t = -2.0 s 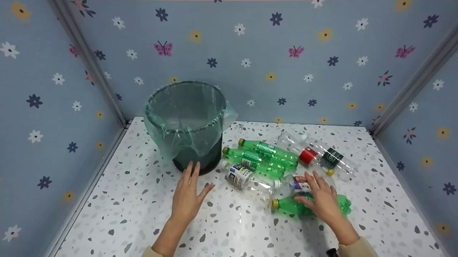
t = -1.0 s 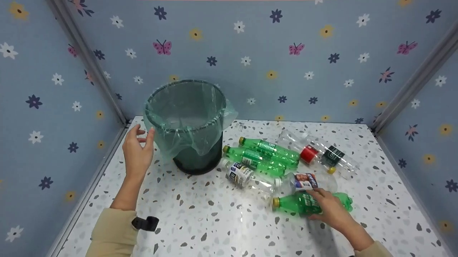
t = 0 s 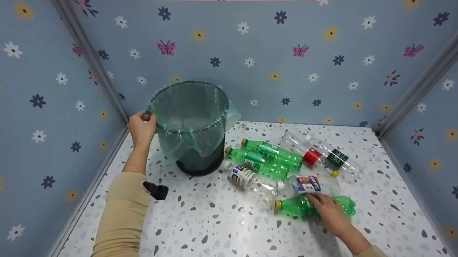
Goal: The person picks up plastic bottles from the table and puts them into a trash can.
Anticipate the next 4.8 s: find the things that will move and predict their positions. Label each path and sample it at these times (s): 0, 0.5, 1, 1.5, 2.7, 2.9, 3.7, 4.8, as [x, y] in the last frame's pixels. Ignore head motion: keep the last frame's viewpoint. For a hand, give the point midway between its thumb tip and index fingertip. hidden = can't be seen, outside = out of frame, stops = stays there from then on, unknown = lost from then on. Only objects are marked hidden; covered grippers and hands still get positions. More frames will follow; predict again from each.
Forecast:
green plastic bottle with yellow cap: [314, 206] [314, 206] [314, 206] [304, 195] [250, 121] [235, 109] [202, 93] [174, 123]
right hand: [304, 205] [304, 202] [304, 203] [297, 194] [243, 119] [232, 108] [199, 90] [212, 107]

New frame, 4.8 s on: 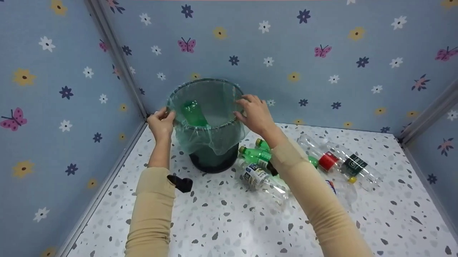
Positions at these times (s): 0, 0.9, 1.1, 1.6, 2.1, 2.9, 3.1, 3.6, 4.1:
clear bottle with white and black label: [263, 182] [263, 182] [263, 182] [263, 182] [263, 181] [264, 182] [265, 182] [266, 178] [272, 173]
right hand: [229, 105] [260, 133] [262, 144] [263, 170] [262, 182] [264, 184] [265, 185] [269, 183] [278, 181]

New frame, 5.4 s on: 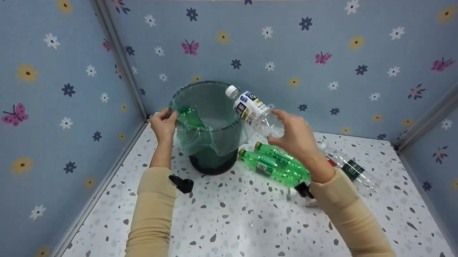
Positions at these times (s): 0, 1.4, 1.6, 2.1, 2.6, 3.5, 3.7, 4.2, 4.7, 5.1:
clear bottle with white and black label: [256, 114] [223, 101] [225, 112] hidden hidden hidden hidden hidden hidden hidden
large clear bottle with purple portrait label: [310, 198] [310, 198] [310, 198] [310, 198] [310, 198] [310, 198] [310, 198] [310, 198] [331, 191] [331, 192]
right hand: [264, 122] [222, 100] [220, 99] [226, 96] [241, 108] [274, 153] [282, 161] [302, 178] [314, 189] [317, 192]

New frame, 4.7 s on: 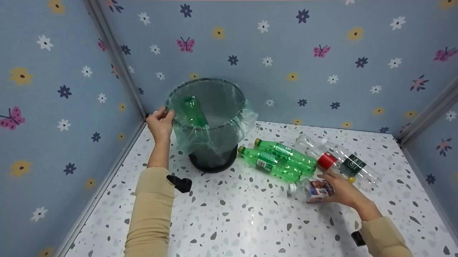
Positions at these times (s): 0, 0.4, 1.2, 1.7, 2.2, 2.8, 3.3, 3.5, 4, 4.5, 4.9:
large clear bottle with purple portrait label: [323, 190] [324, 191] [324, 191] [318, 182] [311, 162] [289, 129] [267, 104] [260, 100] [242, 95] [230, 99] [228, 101]
right hand: [314, 185] [317, 188] [316, 186] [310, 176] [304, 155] [288, 122] [268, 99] [259, 95] [241, 89] [228, 92] [222, 92]

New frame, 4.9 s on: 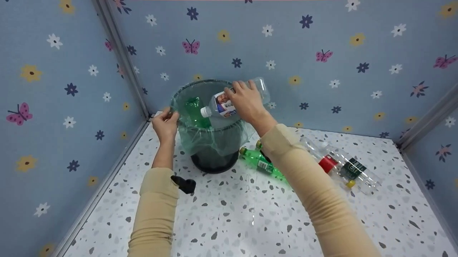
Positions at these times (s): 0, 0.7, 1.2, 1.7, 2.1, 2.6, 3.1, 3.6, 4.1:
right hand: [226, 93] [230, 90] [245, 98] [266, 121] [273, 141] [274, 158] [275, 163] stops

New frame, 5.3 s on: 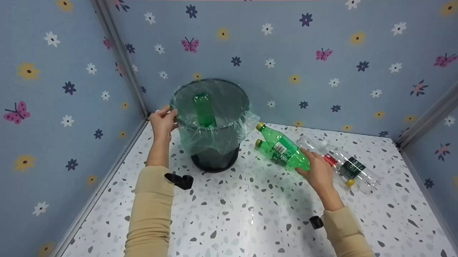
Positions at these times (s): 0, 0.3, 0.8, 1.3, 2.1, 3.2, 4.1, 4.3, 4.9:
green plastic bottle with yellow cap: [285, 149] [289, 141] [284, 125] [260, 107] [236, 96] [222, 110] stops
right hand: [292, 155] [296, 149] [293, 134] [272, 115] [244, 101] [227, 88] [260, 114] [266, 123] [276, 142]

